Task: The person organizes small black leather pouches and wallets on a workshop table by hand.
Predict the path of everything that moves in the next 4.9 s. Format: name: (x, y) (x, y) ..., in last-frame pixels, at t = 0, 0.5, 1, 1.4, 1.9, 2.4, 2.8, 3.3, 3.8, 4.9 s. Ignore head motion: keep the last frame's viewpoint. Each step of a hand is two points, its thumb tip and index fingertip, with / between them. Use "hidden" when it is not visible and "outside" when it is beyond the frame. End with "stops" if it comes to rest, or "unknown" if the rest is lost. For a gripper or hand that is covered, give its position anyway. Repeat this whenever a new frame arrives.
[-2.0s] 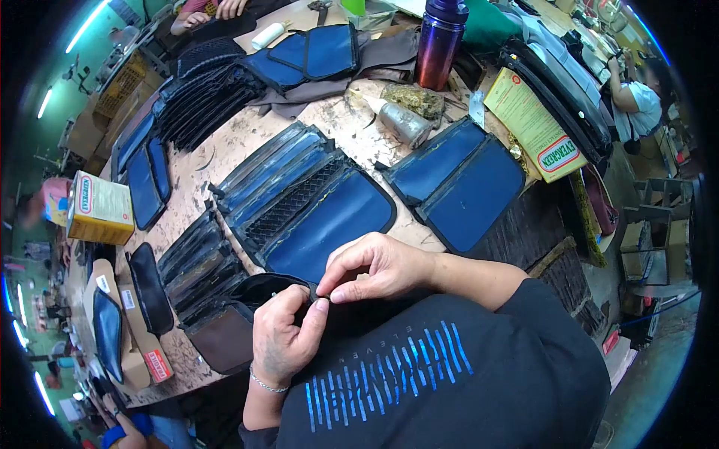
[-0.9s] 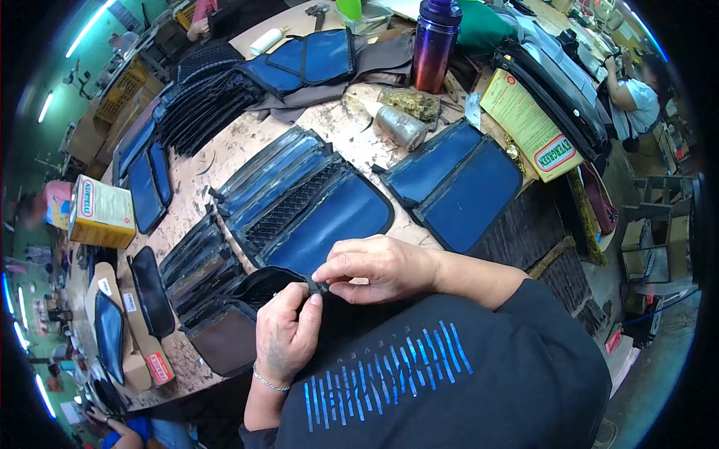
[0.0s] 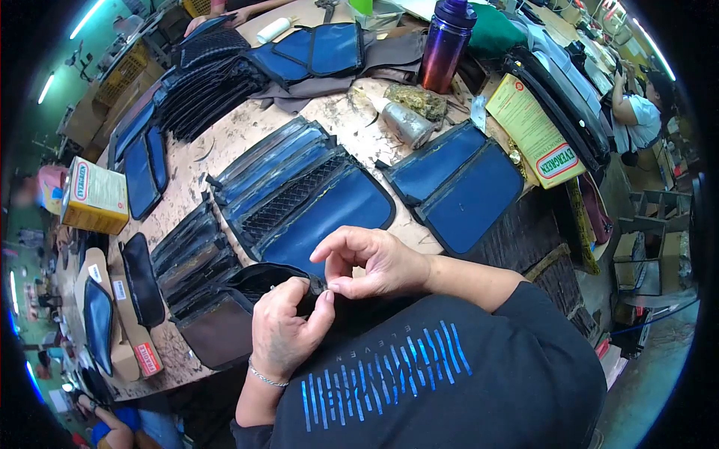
navy blue leather zip pouch with black trim: (342, 309) (338, 303) (338, 302) (344, 308) (345, 307) (345, 298) (347, 296) (326, 268) (333, 266) (335, 289)
left hand: (331, 295)/(312, 299) (328, 296)/(312, 296) (327, 292)/(317, 292) (332, 286)/(323, 288) (335, 286)/(328, 287) (340, 287)/(328, 289) (342, 275)/(328, 290) (333, 258)/(302, 266) (335, 249)/(313, 255) (334, 283)/(319, 282)
right hand: (335, 289)/(315, 263) (333, 280)/(310, 250) (338, 289)/(324, 271) (344, 284)/(327, 263) (347, 286)/(320, 240) (334, 270)/(309, 237) (332, 273)/(305, 244) (335, 265)/(314, 243) (336, 262)/(317, 240) (333, 274)/(328, 250)

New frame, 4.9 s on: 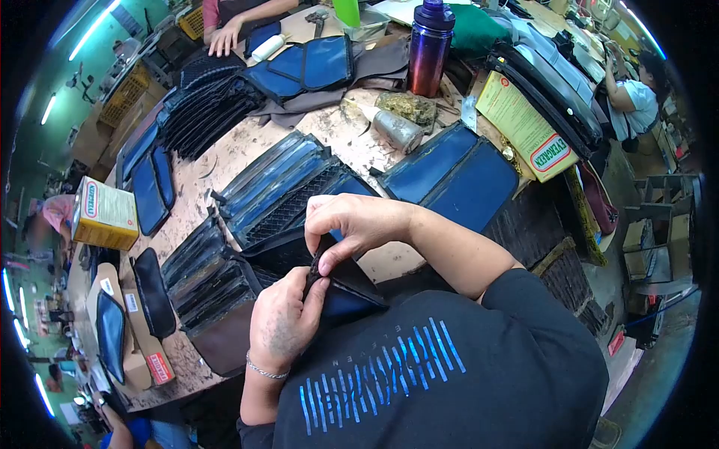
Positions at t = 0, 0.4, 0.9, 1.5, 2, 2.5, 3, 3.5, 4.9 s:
navy blue leather zip pouch with black trim: (329, 290) (340, 294) (316, 272) (315, 278) (291, 272) (316, 287) (314, 290) (322, 292) (320, 275)
left hand: (328, 284)/(314, 284) (341, 300)/(318, 287) (317, 264)/(308, 266) (299, 261)/(313, 262) (300, 290)/(301, 282) (304, 287)/(312, 285) (300, 279)/(311, 283) (313, 292)/(311, 292) (349, 304)/(336, 298)
right hand: (327, 275)/(322, 253) (339, 286)/(329, 271) (323, 249)/(315, 234) (327, 267)/(319, 257) (319, 276)/(308, 273) (336, 272)/(322, 246) (334, 272)/(327, 267) (340, 277)/(335, 271) (375, 333)/(355, 286)

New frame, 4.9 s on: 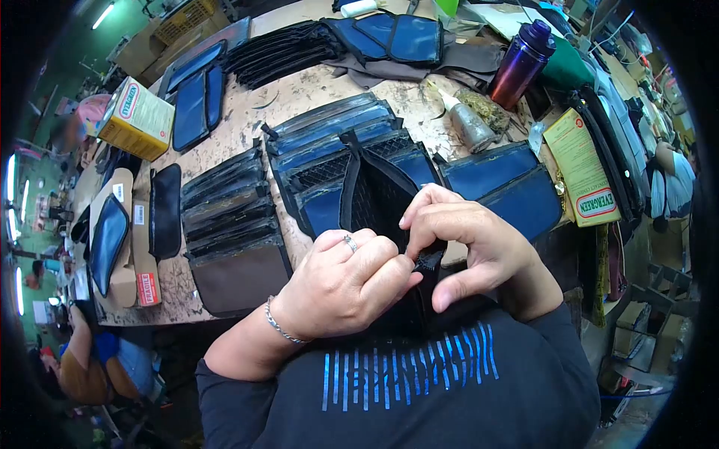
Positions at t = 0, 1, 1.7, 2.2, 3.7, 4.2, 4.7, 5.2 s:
navy blue leather zip pouch with black trim: (391, 238) (396, 232) (370, 262) (365, 243) (380, 238) (383, 236) (384, 232) (384, 230)
left hand: (407, 277)/(398, 267) (392, 274)/(385, 257) (351, 281)/(340, 248) (360, 228)/(347, 220) (389, 204)/(385, 199) (391, 203)/(387, 199) (388, 201)/(383, 199) (379, 198)/(379, 197)
right hand: (433, 314)/(424, 260) (421, 268)/(426, 257) (425, 289)/(424, 260) (412, 206)/(412, 201) (408, 194)/(405, 194) (400, 204)/(401, 200) (414, 195)/(419, 195) (431, 181)/(428, 172)

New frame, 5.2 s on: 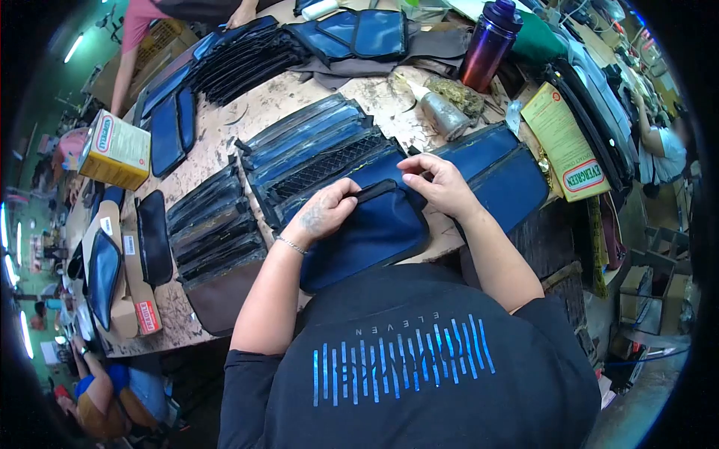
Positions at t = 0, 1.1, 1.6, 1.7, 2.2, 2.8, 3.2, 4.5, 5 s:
left hand: (356, 200)/(357, 198) (324, 218)/(321, 217) (323, 215)/(321, 212) (323, 213)/(323, 212) (324, 211)/(328, 203) (336, 205)/(342, 193) (347, 198)/(349, 179) (340, 202)/(341, 188) (335, 216)/(335, 210)
right hand: (407, 176)/(403, 167) (343, 203)/(348, 197) (343, 200)/(349, 196) (342, 203)/(348, 197) (351, 201)/(345, 192) (355, 189)/(351, 184) (355, 191)/(358, 185) (358, 192)/(357, 182) (356, 196)/(354, 191)

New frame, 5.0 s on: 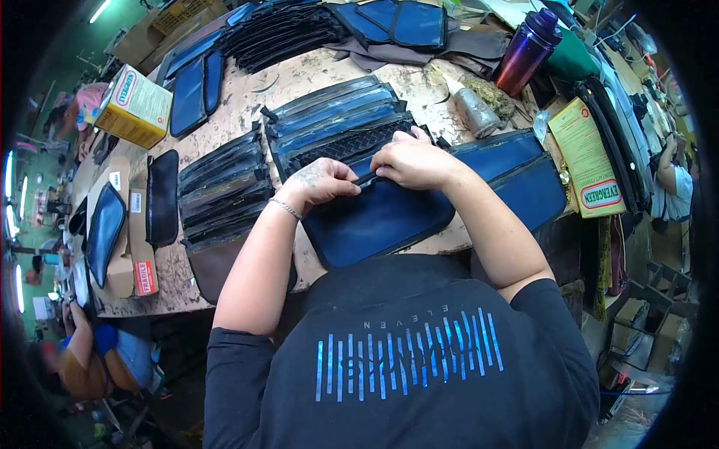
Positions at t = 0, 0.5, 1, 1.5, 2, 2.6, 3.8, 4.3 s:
left hand: (357, 194)/(358, 189) (359, 196)/(356, 188) (360, 195)/(352, 187) (358, 196)/(352, 187) (350, 180)/(357, 180) (352, 180)/(356, 177) (323, 202)/(337, 197) (325, 200)/(335, 192)
right hand: (382, 177)/(379, 172) (368, 185)/(370, 182) (395, 171)/(404, 168) (389, 175)/(395, 172) (396, 153)/(398, 154) (398, 148)/(396, 152) (348, 198)/(348, 184) (340, 192)/(336, 186)

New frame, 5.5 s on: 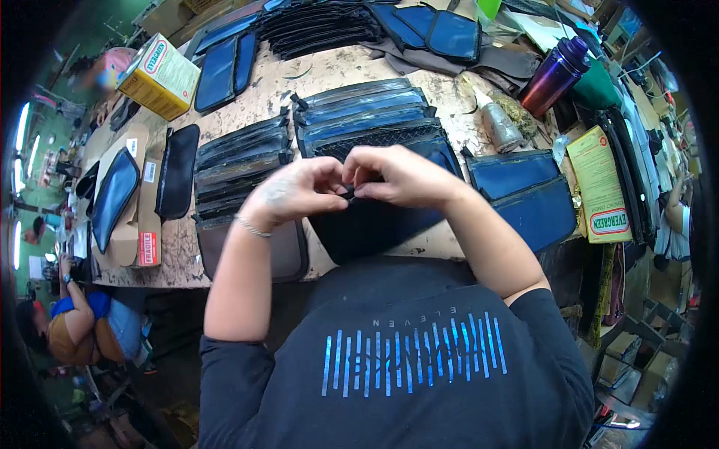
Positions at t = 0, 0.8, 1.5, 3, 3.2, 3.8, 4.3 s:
navy blue leather zip pouch with black trim: (376, 219) (367, 224) (367, 226) (337, 223) (372, 188) (390, 172) (391, 182)
left hand: (345, 207)/(347, 189) (342, 192)/(344, 195) (340, 202)/(332, 202) (297, 174)/(329, 162) (321, 206)/(328, 174) (376, 143)/(376, 136) (373, 164)/(377, 160)
right hand: (361, 194)/(353, 179) (357, 185)/(354, 171) (348, 198)/(340, 178) (367, 183)/(358, 165) (379, 148)/(373, 134) (396, 147)/(389, 124) (392, 148)/(388, 126)

